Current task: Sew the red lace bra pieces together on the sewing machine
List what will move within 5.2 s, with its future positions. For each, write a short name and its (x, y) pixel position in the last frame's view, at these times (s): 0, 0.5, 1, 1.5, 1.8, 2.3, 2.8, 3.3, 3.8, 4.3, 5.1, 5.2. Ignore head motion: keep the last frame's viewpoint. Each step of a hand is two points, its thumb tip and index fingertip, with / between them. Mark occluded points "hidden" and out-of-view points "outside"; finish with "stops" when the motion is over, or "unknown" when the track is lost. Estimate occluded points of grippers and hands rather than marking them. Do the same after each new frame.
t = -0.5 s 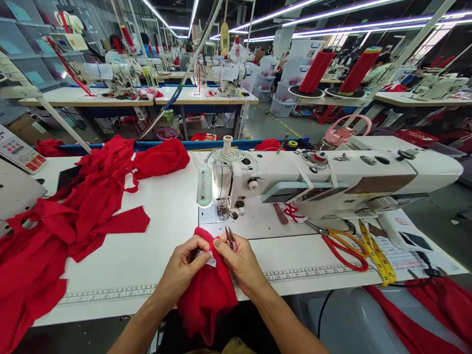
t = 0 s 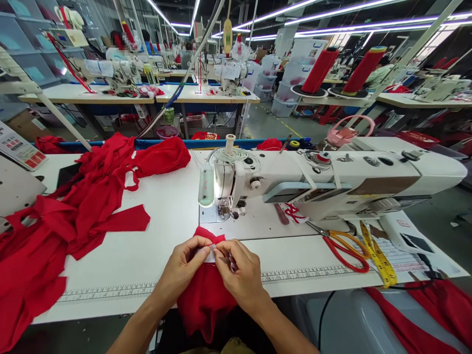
pink thread snips: (232, 263) (212, 278) (230, 246) (232, 244) (227, 252) (221, 253) (221, 253) (225, 249) (222, 253) stops
right hand: (220, 251)/(216, 254) (220, 261)/(207, 251) (215, 241)/(215, 250) (218, 240)/(216, 248) (226, 254)/(223, 244) (223, 257)/(220, 247) stops

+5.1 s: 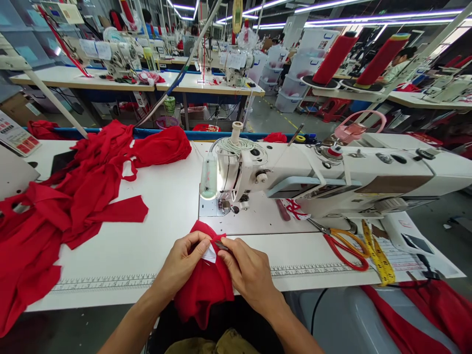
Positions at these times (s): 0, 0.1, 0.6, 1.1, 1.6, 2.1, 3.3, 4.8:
red bra piece with white label: (204, 280) (204, 281) (204, 281) (201, 288) (202, 289) (195, 295) (211, 288) (214, 286)
pink thread snips: (222, 246) (222, 247) (242, 245) (228, 257) (233, 250) (224, 244) (251, 246) (253, 252)
left hand: (213, 237)/(215, 247) (213, 237)/(214, 247) (212, 238)/(212, 250) (212, 248)/(214, 248) (207, 252)/(208, 254) (205, 257)/(203, 257) (232, 244)/(226, 254) (233, 241)/(224, 254)
right hand: (225, 252)/(220, 242) (225, 252)/(220, 242) (227, 243)/(227, 240) (219, 251)/(217, 256) (220, 250)/(207, 242) (214, 256)/(213, 260) (233, 245)/(228, 246) (237, 247)/(236, 255)

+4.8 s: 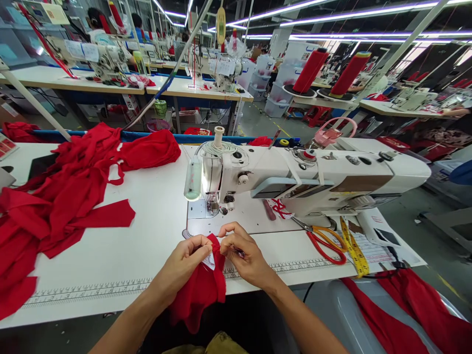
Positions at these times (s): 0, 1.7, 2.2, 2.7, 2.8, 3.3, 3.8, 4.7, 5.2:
red bra piece with white label: (199, 287) hidden (187, 264) (184, 268) (185, 268) (182, 270) (184, 270) (174, 276) (148, 298)
pink thread snips: (237, 252) (249, 217) stops
red and yellow handled scissors: (320, 239) (315, 226) (319, 232) (294, 261) (257, 270) (224, 269) (224, 268) (281, 254) (306, 248)
right hand: (223, 248)/(222, 255) (300, 220)/(292, 216) (335, 246)/(324, 239) (277, 270)/(279, 265) (254, 270)/(259, 267) (219, 268)/(229, 274) (219, 268)/(229, 277) unknown

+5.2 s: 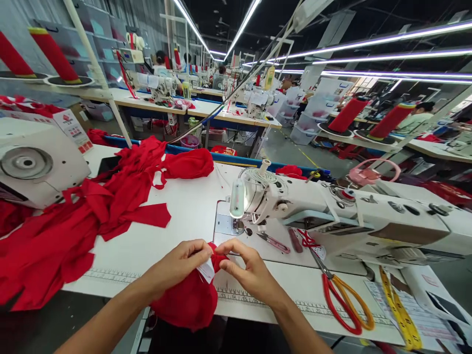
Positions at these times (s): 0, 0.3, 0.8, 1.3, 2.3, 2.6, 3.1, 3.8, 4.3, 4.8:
red bra piece with white label: (188, 295) (190, 298) (191, 300) (190, 299) (192, 299) (192, 301) (164, 316) (204, 217) (205, 225) (206, 222)
left hand: (215, 251)/(212, 265) (219, 263)/(216, 273) (223, 267)/(219, 275) (226, 263)/(220, 274) (227, 266)/(217, 276) (221, 270)/(214, 278) (168, 293)/(165, 300) (216, 231)/(220, 235) (224, 236)/(226, 232) (223, 227)/(224, 227)
right hand: (218, 259)/(214, 255) (222, 266)/(220, 269) (228, 270)/(228, 277) (225, 269)/(227, 273) (225, 269)/(226, 274) (220, 272)/(222, 271) (164, 292)/(171, 295) (223, 246)/(228, 251) (233, 246)/(232, 247) (237, 244)/(230, 243)

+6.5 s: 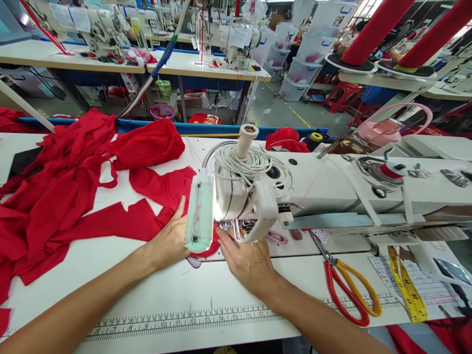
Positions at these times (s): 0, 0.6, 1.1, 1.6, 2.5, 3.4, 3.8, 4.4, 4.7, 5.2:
red bra piece with white label: (168, 206) (172, 197) (170, 196) (166, 198) (166, 206) (164, 201) (161, 199) (156, 232) (139, 248) (179, 338)
left hand: (199, 235)/(200, 242) (206, 239)/(204, 239) (199, 243)/(205, 227) (199, 241)/(209, 224) (200, 235)/(215, 230) (197, 231)/(211, 225) (201, 224)/(212, 221) (174, 288)/(176, 278) (160, 302)/(168, 297) (181, 295)/(188, 279)
right hand: (225, 239)/(218, 228) (230, 241)/(218, 230) (230, 238)/(220, 228) (252, 226)/(245, 237) (231, 244)/(218, 233) (232, 241)/(217, 228) (234, 239)/(224, 238) (233, 245)/(221, 243) (194, 284)/(192, 281) (209, 323)/(204, 317)

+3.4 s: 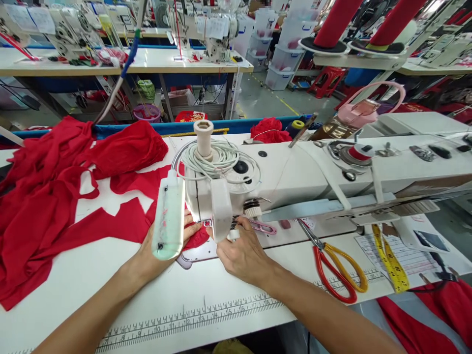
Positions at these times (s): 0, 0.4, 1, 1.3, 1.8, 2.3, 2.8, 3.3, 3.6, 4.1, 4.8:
red bra piece with white label: (147, 206) (143, 205) (138, 241) (119, 260) (167, 344) (203, 290) (194, 300) (195, 291) (196, 287) (193, 295) (197, 283)
left hand: (187, 232)/(200, 225) (188, 226)/(200, 221) (163, 294)/(164, 284) (147, 310)/(155, 304) (168, 300)/(173, 284) (81, 329)/(124, 304) (188, 346)/(197, 317) (196, 334)/(200, 305) (190, 328)/(203, 307) (174, 345)/(189, 323) (190, 303)/(199, 272)
right hand: (221, 239)/(205, 228) (223, 237)/(213, 237) (221, 243)/(209, 243) (180, 289)/(179, 285) (192, 327)/(191, 320) (291, 281)/(264, 268) (208, 299)/(190, 296) (224, 295)/(203, 306) (237, 296)/(207, 302) (233, 306)/(205, 306) (220, 314)/(198, 273)

